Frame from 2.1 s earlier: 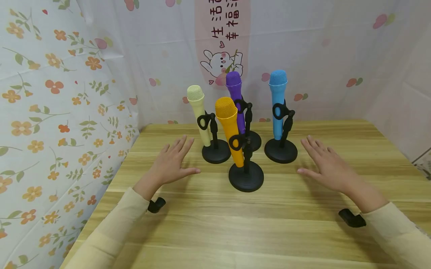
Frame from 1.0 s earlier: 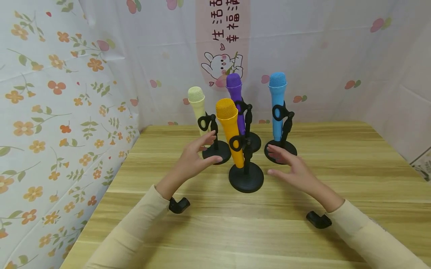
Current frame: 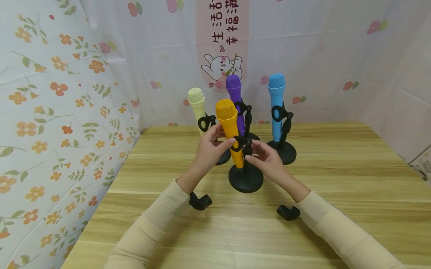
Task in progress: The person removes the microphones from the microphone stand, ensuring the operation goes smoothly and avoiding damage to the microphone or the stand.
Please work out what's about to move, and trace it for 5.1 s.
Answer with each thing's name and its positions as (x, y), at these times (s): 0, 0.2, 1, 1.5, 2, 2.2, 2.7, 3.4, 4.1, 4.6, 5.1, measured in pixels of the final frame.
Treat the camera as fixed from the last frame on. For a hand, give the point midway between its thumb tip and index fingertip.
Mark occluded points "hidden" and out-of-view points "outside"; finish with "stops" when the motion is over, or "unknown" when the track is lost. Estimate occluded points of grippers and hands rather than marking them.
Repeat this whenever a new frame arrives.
left hand: (233, 131) (234, 130) (234, 127) (234, 127) (234, 127) (234, 127) (234, 126) (234, 126) (233, 124) (232, 122) (231, 119)

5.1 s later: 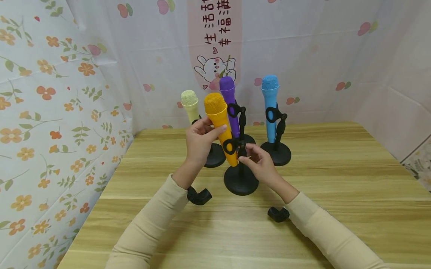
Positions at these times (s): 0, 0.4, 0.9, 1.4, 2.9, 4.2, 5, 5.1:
orange microphone: (223, 127) (221, 126) (219, 125) (215, 121) (211, 121) (205, 121) (201, 122) (200, 122)
left hand: (224, 121) (222, 120) (220, 117) (215, 114) (209, 114) (202, 115) (196, 114) (195, 115)

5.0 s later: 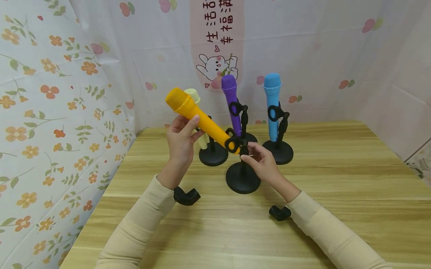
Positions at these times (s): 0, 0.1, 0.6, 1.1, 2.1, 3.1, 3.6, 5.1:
orange microphone: (203, 120) (202, 120) (199, 121) (196, 120) (178, 120) (179, 139) (175, 147) (152, 175)
black microphone stand: (244, 165) (244, 165) (244, 166) (244, 166) (243, 165) (243, 165) (243, 166) (225, 163)
left hand: (198, 113) (197, 114) (193, 114) (189, 113) (169, 112) (174, 128) (170, 135) (152, 158)
right hand: (246, 153) (246, 153) (246, 153) (246, 153) (246, 152) (245, 152) (245, 153) (226, 148)

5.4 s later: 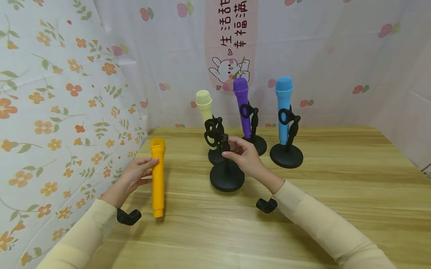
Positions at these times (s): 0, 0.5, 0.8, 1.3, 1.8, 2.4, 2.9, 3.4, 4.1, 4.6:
orange microphone: (158, 177) (154, 179) (150, 182) (143, 188) (139, 190) (136, 192) (138, 194) (139, 195) stops
black microphone stand: (226, 163) (213, 161) (206, 158) (195, 153) (187, 149) (183, 146) stops
left hand: (161, 160) (155, 161) (152, 163) (146, 170) (142, 172) (143, 174) (145, 176) (145, 177) (147, 178) (149, 179)
right hand: (226, 147) (212, 146) (204, 143) (192, 138) (184, 134) (179, 130) stops

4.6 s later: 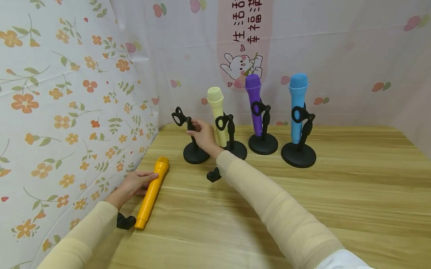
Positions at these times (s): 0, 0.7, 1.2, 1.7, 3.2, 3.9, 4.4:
orange microphone: (153, 191) (152, 194) (152, 195) (152, 197) (155, 205) stops
black microphone stand: (195, 142) (194, 144) (194, 144) (195, 145) (204, 150) stops
left hand: (159, 175) (159, 175) (160, 174) (160, 174) (152, 164) (161, 156) (173, 150)
right hand: (190, 126) (190, 126) (190, 127) (190, 127) (196, 132) (205, 139) (217, 140)

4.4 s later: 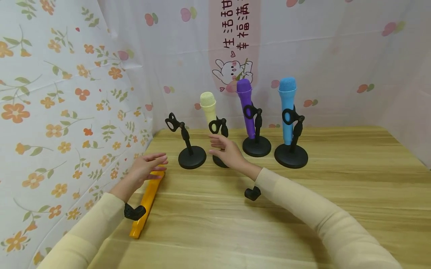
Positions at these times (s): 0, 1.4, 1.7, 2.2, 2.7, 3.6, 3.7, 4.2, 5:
black microphone stand: (225, 135) (225, 135) (225, 135) (225, 135) (225, 135) (228, 144) (228, 144) (228, 143) (232, 145)
left hand: (167, 155) (203, 128) (205, 120) (207, 112) (211, 110) (213, 110) (213, 110) (214, 110) (218, 111)
right hand: (211, 144) (237, 138) (236, 136) (231, 132) (229, 129) (226, 128) (226, 128) (225, 129) (230, 131)

